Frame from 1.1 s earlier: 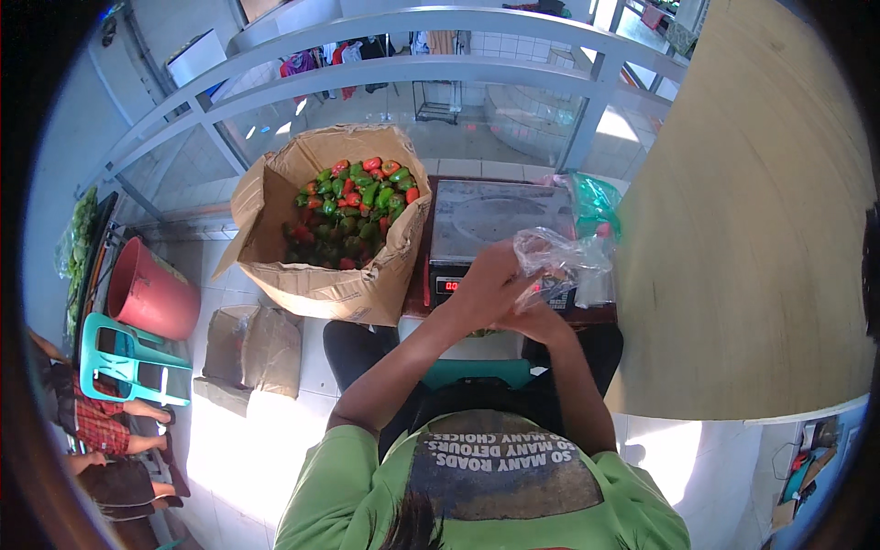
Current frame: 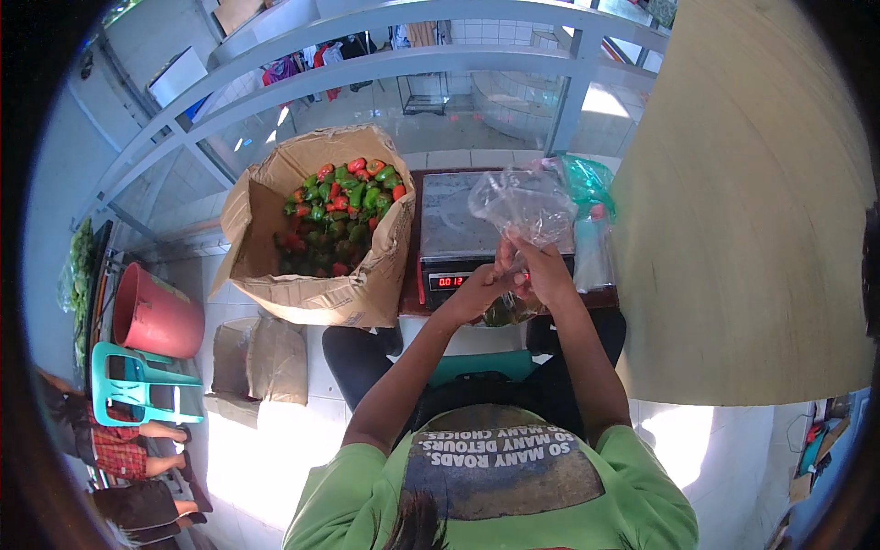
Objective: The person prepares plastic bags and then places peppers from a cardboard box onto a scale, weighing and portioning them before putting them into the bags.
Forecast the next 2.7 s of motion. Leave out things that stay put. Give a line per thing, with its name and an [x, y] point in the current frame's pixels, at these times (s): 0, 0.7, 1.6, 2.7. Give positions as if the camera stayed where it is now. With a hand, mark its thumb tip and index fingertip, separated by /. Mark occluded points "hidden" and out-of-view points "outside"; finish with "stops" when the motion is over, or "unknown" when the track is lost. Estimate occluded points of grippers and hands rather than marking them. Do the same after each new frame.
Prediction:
clear plastic bag of peppers: [512, 282] [501, 297] [486, 305] [519, 324]
left hand: [521, 280]/[527, 277] [500, 287]/[494, 298] [488, 298]/[489, 290] [523, 313]/[521, 298]
right hand: [512, 236]/[506, 251] [650, 194]/[628, 197] [495, 286]/[490, 270] [564, 253]/[557, 247]

